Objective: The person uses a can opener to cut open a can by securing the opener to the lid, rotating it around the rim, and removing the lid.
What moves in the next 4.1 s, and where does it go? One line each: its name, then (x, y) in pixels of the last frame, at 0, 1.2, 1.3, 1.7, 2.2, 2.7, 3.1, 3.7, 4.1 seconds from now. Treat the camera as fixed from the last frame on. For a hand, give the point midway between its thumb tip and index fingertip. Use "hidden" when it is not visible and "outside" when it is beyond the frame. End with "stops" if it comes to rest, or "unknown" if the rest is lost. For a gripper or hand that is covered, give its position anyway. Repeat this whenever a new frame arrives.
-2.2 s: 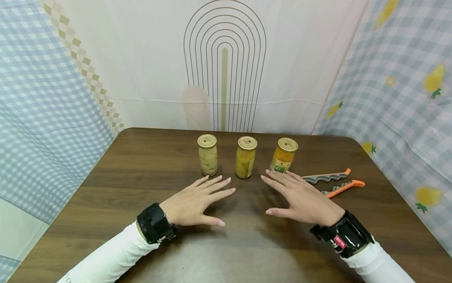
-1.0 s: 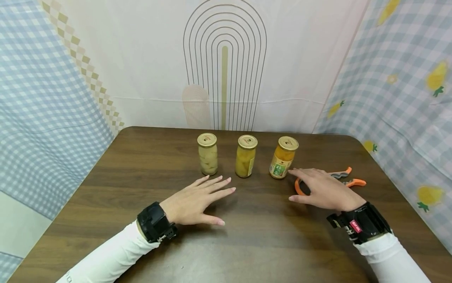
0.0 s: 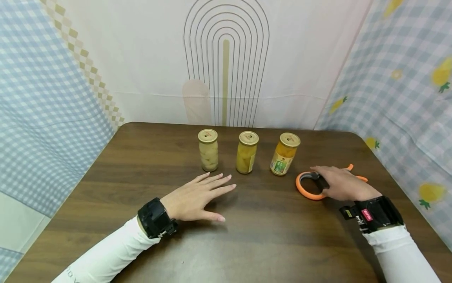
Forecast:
orange and gray jar opener: (319, 184) (321, 185) (321, 185) (322, 185) (321, 185) (320, 185) (320, 184) (316, 185) (309, 184)
right hand: (316, 179) (327, 179) (327, 179) (328, 181) (328, 186) (327, 187) (329, 187) (323, 188) (317, 190)

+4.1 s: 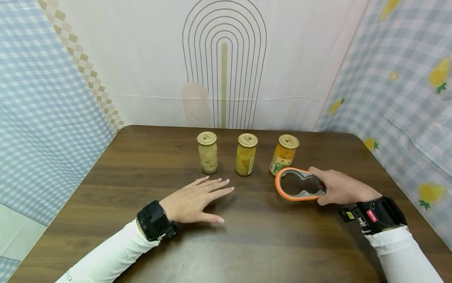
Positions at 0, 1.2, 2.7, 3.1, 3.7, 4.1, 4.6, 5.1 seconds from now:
orange and gray jar opener: (308, 185) (291, 183) (290, 189) (291, 187) (292, 185) stops
right hand: (317, 191) (303, 190) (299, 187) (300, 185) (299, 182) stops

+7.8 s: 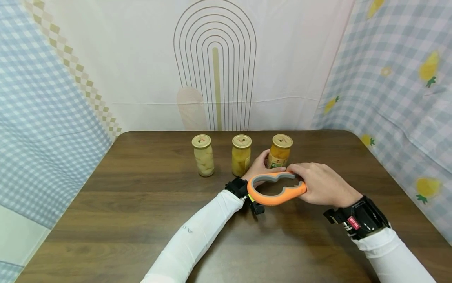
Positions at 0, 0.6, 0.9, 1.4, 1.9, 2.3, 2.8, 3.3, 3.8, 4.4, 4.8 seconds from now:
orange and gray jar opener: (283, 186) (283, 186) (283, 186) (283, 187) (282, 189) (280, 191) (279, 192) (278, 194) (276, 197) (270, 197) (258, 183)
gold-lidded jar of orange fruit: (279, 155) (277, 157) (276, 160) (274, 164) (269, 169) (266, 172) (261, 177) (257, 181) (253, 185) (250, 190) (250, 190)
left hand: (282, 159) (279, 162) (277, 165) (275, 169) (273, 174) (270, 178) (265, 184) (262, 187) (259, 190) stops
right hand: (291, 184) (290, 184) (290, 184) (290, 184) (290, 183) (288, 182) (287, 181) (286, 182) (284, 185) (280, 183) (274, 170)

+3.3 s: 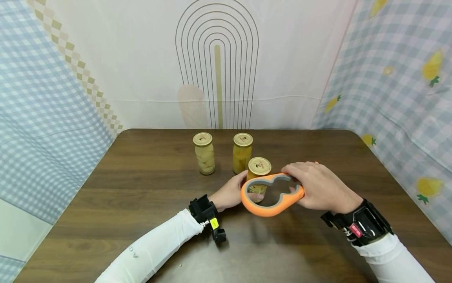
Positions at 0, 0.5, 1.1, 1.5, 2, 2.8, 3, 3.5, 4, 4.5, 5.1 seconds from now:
orange and gray jar opener: (279, 193) (277, 195) (270, 196) (259, 181) (252, 174) (250, 174) stops
gold-lidded jar of orange fruit: (258, 179) (254, 183) (251, 188) stops
left hand: (263, 185) (259, 188) stops
right hand: (287, 181) (285, 183) (281, 182) (275, 169) (270, 163) (267, 166) (268, 166) (265, 163) (266, 164) (270, 168) (273, 176)

